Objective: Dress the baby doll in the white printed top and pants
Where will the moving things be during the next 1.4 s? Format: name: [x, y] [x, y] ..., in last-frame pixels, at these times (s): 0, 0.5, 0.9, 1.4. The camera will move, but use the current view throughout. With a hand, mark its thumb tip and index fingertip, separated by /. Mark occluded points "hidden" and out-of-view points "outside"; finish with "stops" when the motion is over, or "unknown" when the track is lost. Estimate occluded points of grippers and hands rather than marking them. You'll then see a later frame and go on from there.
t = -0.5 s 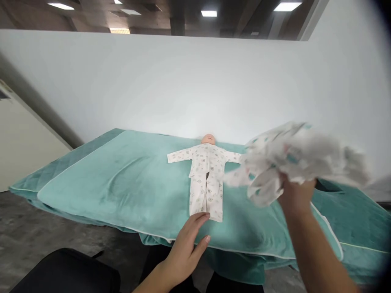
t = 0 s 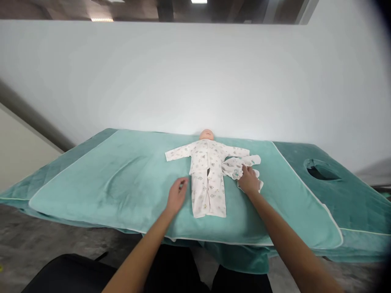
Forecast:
left hand: [186, 181]/[189, 179] [182, 173]/[184, 173] [185, 166]/[186, 166] [185, 155]/[187, 154]
right hand: [241, 176]/[241, 165] [257, 191]/[262, 185] [233, 188]/[232, 185] [227, 160]/[231, 153]

